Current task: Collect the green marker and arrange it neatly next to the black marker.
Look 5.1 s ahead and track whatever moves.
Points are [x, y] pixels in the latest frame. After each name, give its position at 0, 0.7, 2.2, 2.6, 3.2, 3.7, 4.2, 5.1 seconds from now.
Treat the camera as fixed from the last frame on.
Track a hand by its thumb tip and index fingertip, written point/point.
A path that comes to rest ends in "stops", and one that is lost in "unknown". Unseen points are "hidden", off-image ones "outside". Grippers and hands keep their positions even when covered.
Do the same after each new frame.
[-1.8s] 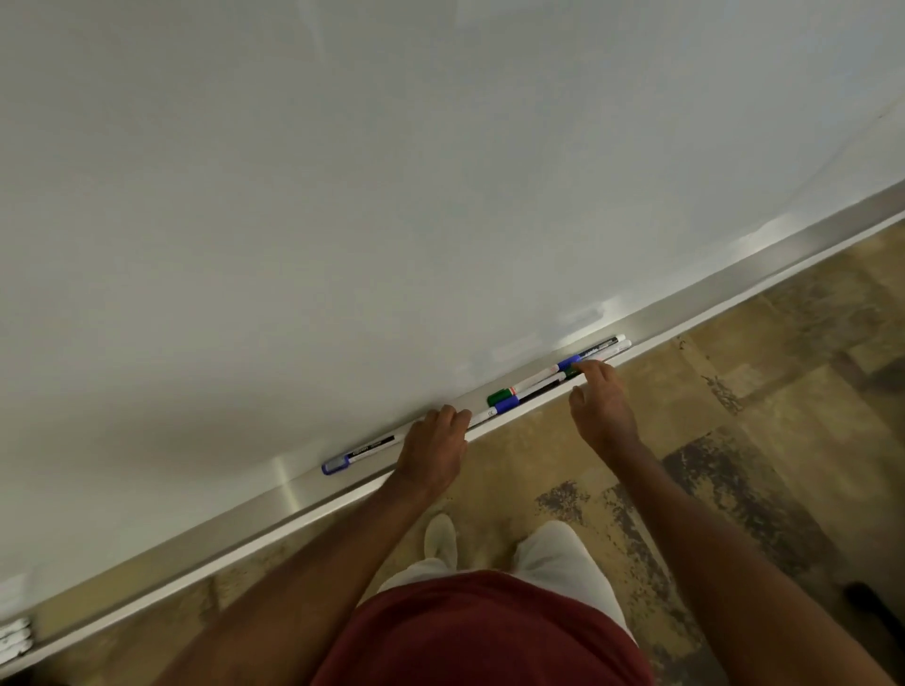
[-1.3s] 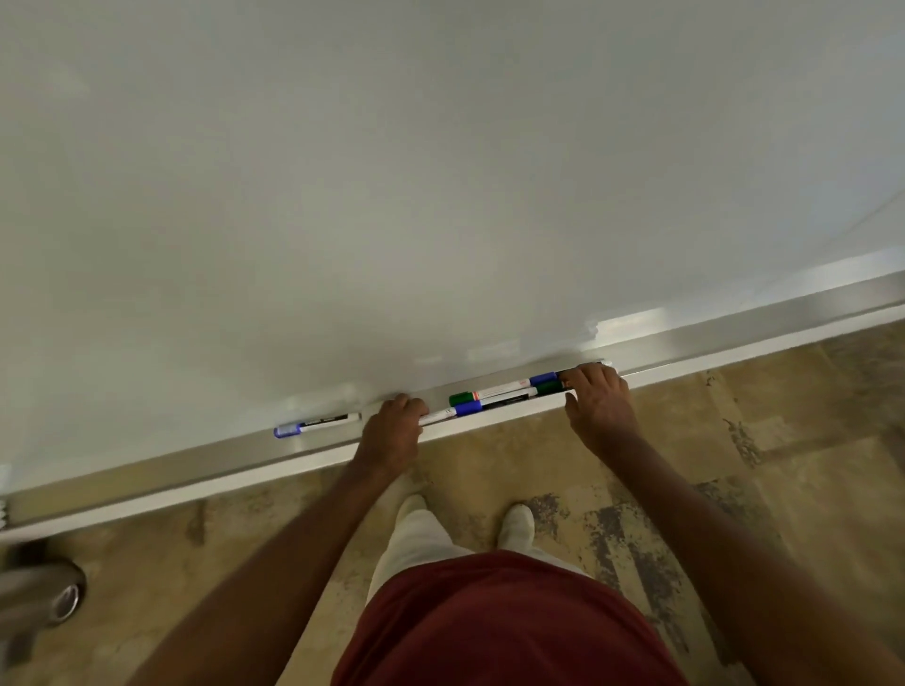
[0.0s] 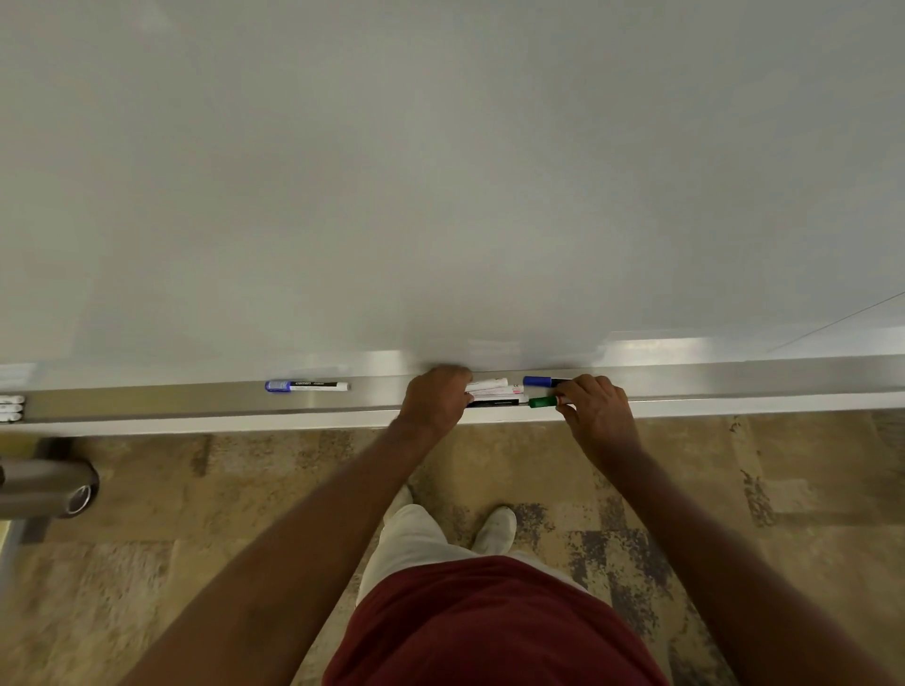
green-capped marker: [474, 386] [461, 398] [82, 460] [70, 438] [69, 422] [50, 415] [77, 414] [68, 412]
green-capped marker: [489, 392] [466, 400] [70, 453] [59, 430] [62, 414] [46, 408] [74, 406] [67, 404]
green-capped marker: [564, 400] [531, 393] [70, 447] [52, 414] [57, 405] [42, 400] [67, 399] [61, 396]
left hand: [469, 395]/[466, 385] [435, 410]/[434, 398] outside/[3, 430] outside/[1, 409] outside outside [23, 428]/[20, 395] [43, 439]/[38, 402]
right hand: [563, 409]/[561, 393] [529, 400]/[526, 386] [23, 466]/[34, 457] [1, 430]/[29, 430] [31, 411]/[47, 411] [48, 414]/[43, 405] [68, 409]/[76, 398] [62, 406]/[45, 406]

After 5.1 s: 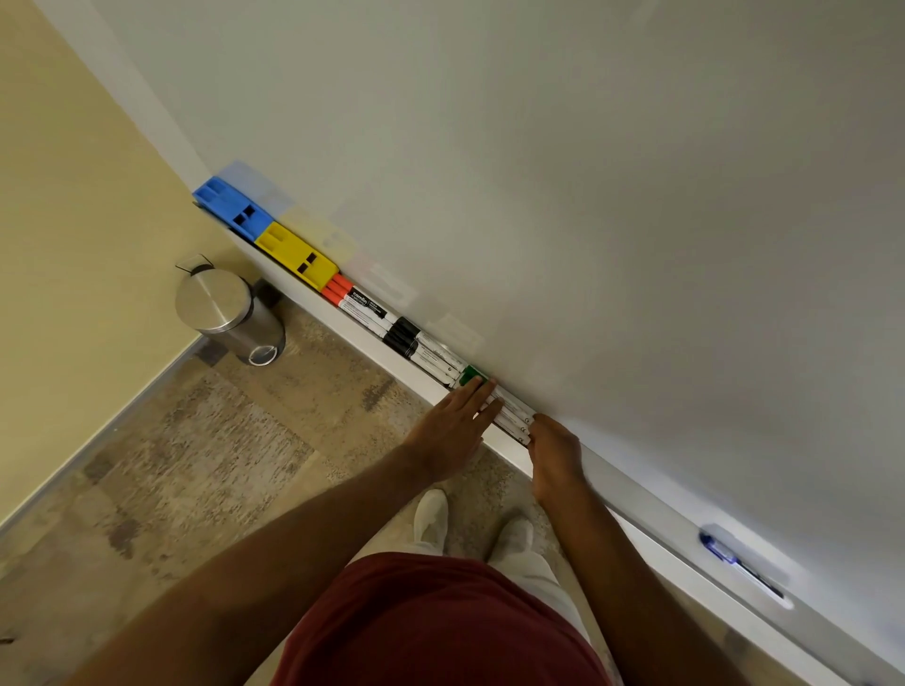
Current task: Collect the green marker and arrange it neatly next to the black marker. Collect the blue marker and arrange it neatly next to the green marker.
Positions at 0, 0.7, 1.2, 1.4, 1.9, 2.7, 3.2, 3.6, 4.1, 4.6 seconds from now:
blue-capped marker: [745, 570] [745, 570] [745, 570] [745, 570] [745, 570] [745, 597] [740, 597] [840, 665] outside outside
left hand: [482, 438]/[495, 397] [480, 438]/[494, 397] [504, 451]/[520, 413] [543, 470]/[561, 434] [688, 579]/[705, 545] [745, 612]/[763, 599] [749, 609]/[761, 601] outside/[872, 676] outside outside
right hand: [533, 432]/[529, 427] [535, 435]/[518, 425] [559, 457]/[551, 453] [605, 475]/[599, 466] [768, 593]/[763, 575] outside outside outside outside outside

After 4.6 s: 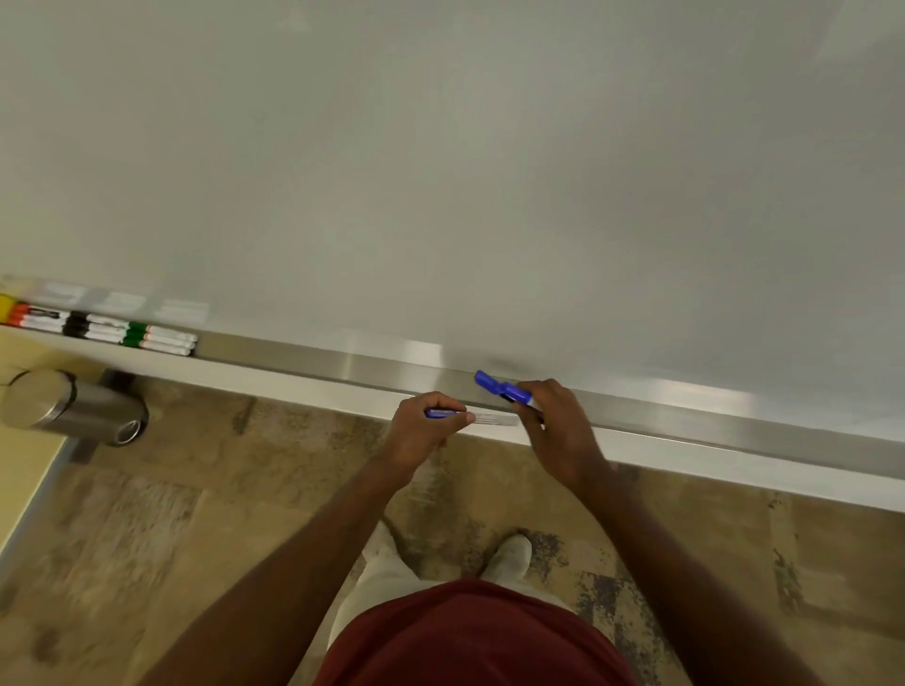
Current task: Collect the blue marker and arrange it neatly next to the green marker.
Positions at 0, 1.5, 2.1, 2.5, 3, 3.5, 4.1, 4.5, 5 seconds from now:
blue-capped marker: [471, 417] [221, 376] [221, 352] [231, 351] [246, 359] [244, 360] [240, 358] stops
blue-capped marker: [509, 393] [237, 360] [239, 344] [263, 349] [266, 354] [263, 354] [258, 353] stops
blue-capped marker: [530, 403] [249, 354] [251, 336] [271, 342] [274, 347] [270, 347] [264, 345] stops
left hand: [471, 416]/[465, 412] [194, 346]/[201, 353] [197, 329]/[206, 337] [171, 342]/[171, 334] [203, 379]/[205, 338] [199, 377]/[199, 336] [193, 373]/[194, 336] [190, 372]/[191, 335] [185, 374]/[188, 336]
right hand: [520, 411]/[515, 393] [202, 363]/[206, 366] [238, 338]/[234, 332] [250, 342]/[255, 336] [251, 348]/[263, 338] [253, 356]/[266, 342] [247, 354]/[259, 339] [245, 355]/[257, 339] [241, 357]/[248, 340]

